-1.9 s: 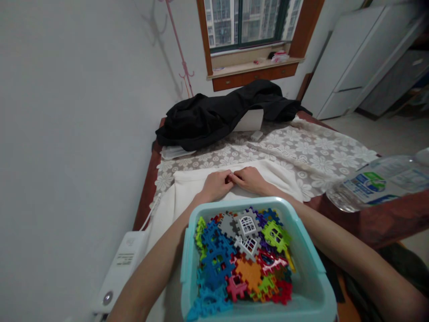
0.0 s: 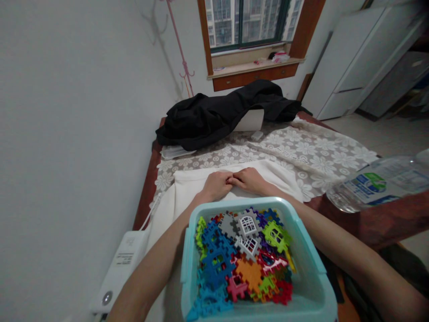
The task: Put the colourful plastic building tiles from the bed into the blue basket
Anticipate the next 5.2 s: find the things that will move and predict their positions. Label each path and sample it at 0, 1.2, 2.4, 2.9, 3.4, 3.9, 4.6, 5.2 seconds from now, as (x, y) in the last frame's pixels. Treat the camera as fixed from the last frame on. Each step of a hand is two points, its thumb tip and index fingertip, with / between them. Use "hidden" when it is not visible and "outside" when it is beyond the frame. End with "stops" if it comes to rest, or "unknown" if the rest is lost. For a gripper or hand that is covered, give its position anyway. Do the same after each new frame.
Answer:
right hand: (229, 180)/(235, 182) (229, 185)/(234, 182) (230, 182)/(233, 181) (230, 182)/(232, 181) (230, 182)/(232, 181) (230, 182)/(232, 180) (230, 183)/(233, 181) (230, 182)/(229, 174)

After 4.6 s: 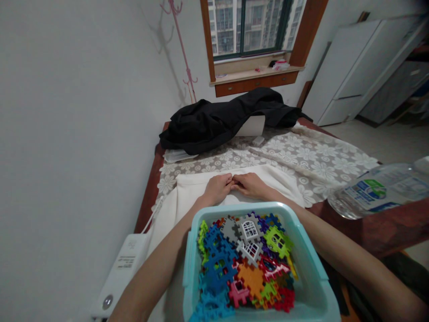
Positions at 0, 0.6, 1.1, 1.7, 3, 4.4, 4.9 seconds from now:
left hand: (234, 182)/(230, 187) (233, 184)/(229, 188) (234, 189)/(228, 192) (243, 198)/(230, 195) (244, 197)/(236, 193) (244, 193)/(232, 189) (244, 193)/(232, 189)
right hand: (231, 187)/(234, 186) (231, 187)/(231, 179) (234, 189)/(226, 176) (231, 189)/(229, 182) (233, 189)/(234, 184) (233, 191)/(230, 174) (233, 192)/(229, 174)

